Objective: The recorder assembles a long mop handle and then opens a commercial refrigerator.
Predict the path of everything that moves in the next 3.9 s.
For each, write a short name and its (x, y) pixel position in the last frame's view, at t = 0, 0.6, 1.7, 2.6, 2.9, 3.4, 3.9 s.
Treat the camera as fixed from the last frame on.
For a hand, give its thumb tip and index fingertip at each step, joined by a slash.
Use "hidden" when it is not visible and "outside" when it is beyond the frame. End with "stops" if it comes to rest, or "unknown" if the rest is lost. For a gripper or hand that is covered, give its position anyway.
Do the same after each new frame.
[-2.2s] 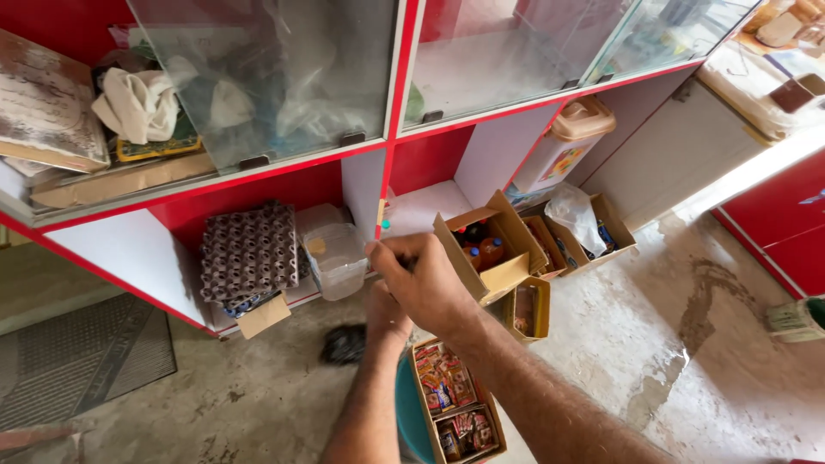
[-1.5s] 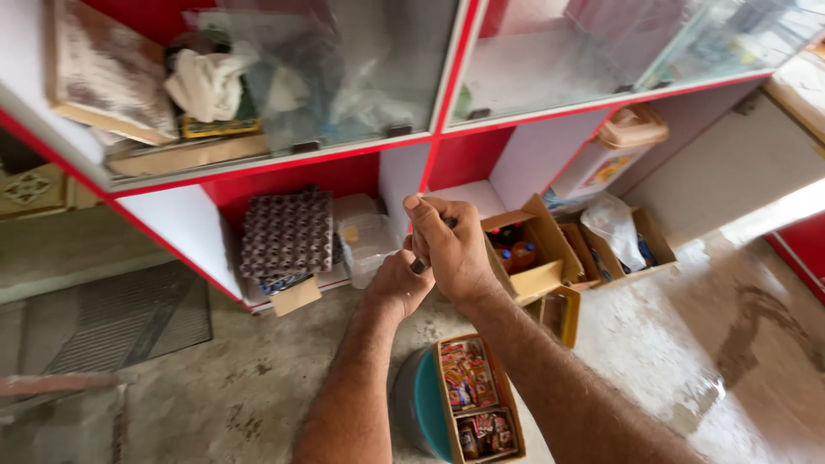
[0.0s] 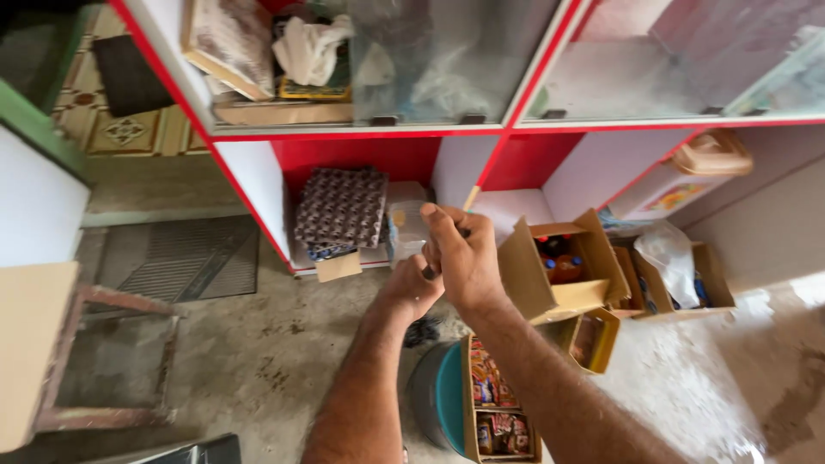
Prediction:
black string mop with long handle: (423, 333) (342, 336) (389, 332) (386, 351) (378, 344) (366, 340) (358, 343)
left hand: (458, 267)/(442, 282) (448, 281)/(439, 292) (428, 289)/(409, 303) (405, 293)/(397, 313) (399, 284)/(390, 309) (387, 280)/(382, 299) (383, 281)/(378, 301)
right hand: (431, 207)/(439, 246) (433, 217)/(438, 255) (424, 201)/(439, 239) (381, 232)/(398, 272) (368, 223)/(383, 266) (345, 216)/(362, 253) (339, 212)/(358, 250)

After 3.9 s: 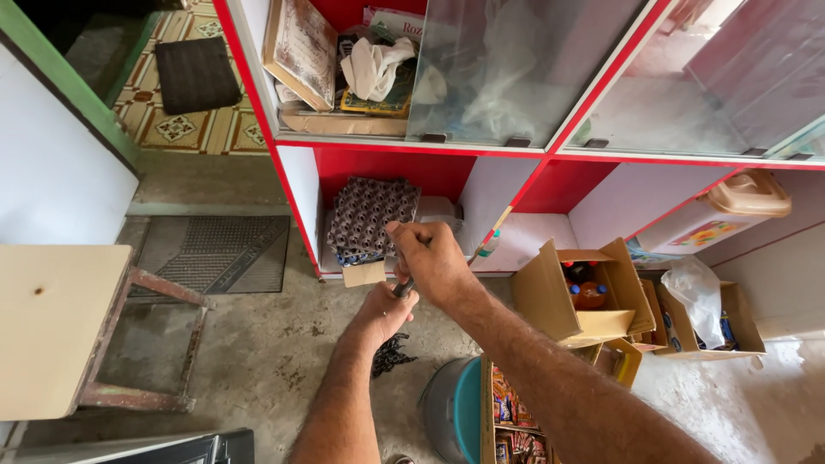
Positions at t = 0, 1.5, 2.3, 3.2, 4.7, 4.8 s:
black string mop with long handle: (389, 354) (400, 362) (411, 362) (407, 359) (407, 367) (411, 374)
left hand: (416, 295)/(409, 315) (422, 301)/(415, 320) (426, 290)/(411, 326) (428, 294)/(416, 326) (431, 301)/(421, 329) (435, 305)/(425, 337)
right hand: (389, 224)/(403, 263) (399, 233)/(415, 277) (406, 249)/(421, 292) (401, 240)/(420, 285) (404, 240)/(424, 282) (411, 251)/(431, 295)

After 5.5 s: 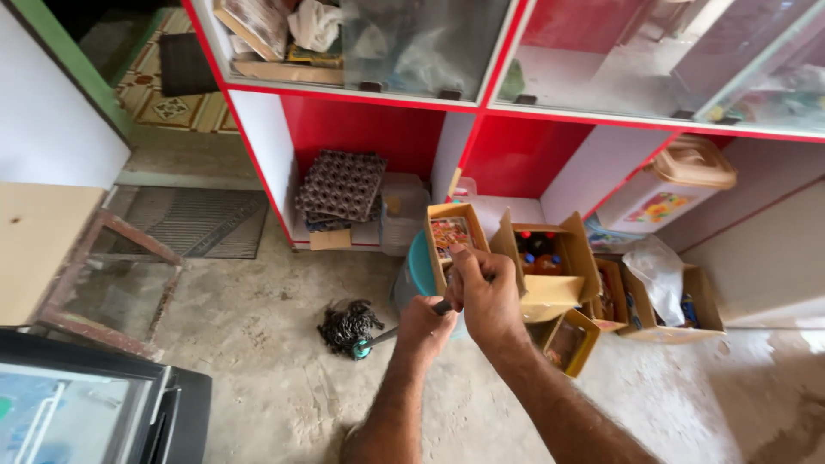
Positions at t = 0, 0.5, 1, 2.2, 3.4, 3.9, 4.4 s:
black string mop with long handle: (358, 338) (415, 350) (300, 360) (236, 369) (175, 448) outside outside
left hand: (455, 306)/(450, 320) (542, 332)/(528, 341) (426, 317)/(413, 330) (315, 280)/(316, 303) (290, 329)/(294, 346) outside (269, 365)/(272, 379)
right hand: (458, 244)/(464, 289) (555, 274)/(558, 314) (429, 256)/(436, 293) (278, 241)/(309, 271) (229, 373)/(275, 381) outside (181, 386)/(233, 399)

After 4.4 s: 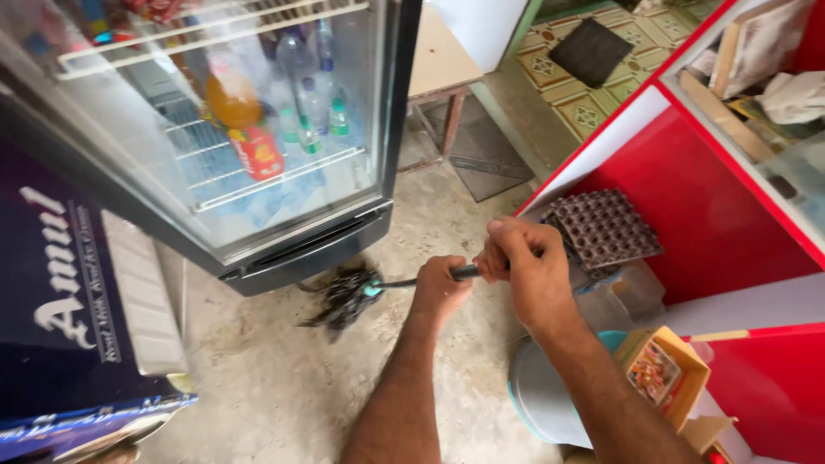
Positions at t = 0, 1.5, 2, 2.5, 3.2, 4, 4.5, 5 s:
black string mop with long handle: (361, 291) (341, 286) (349, 283) (375, 296) (395, 303) (454, 289) (457, 287) (460, 282)
left hand: (469, 273)/(459, 281) (448, 243)/(443, 239) (456, 248)/(449, 244) (460, 245)/(454, 228) (468, 243)/(456, 222) (470, 242)/(453, 223) (468, 236)/(456, 225) (484, 231)/(464, 215)
right hand: (497, 226)/(503, 266) (409, 238)/(393, 223) (414, 238)/(402, 231) (439, 241)/(417, 236) (447, 226)/(426, 236) (449, 226)/(429, 230) (448, 222)/(428, 226) (458, 204)/(438, 209)

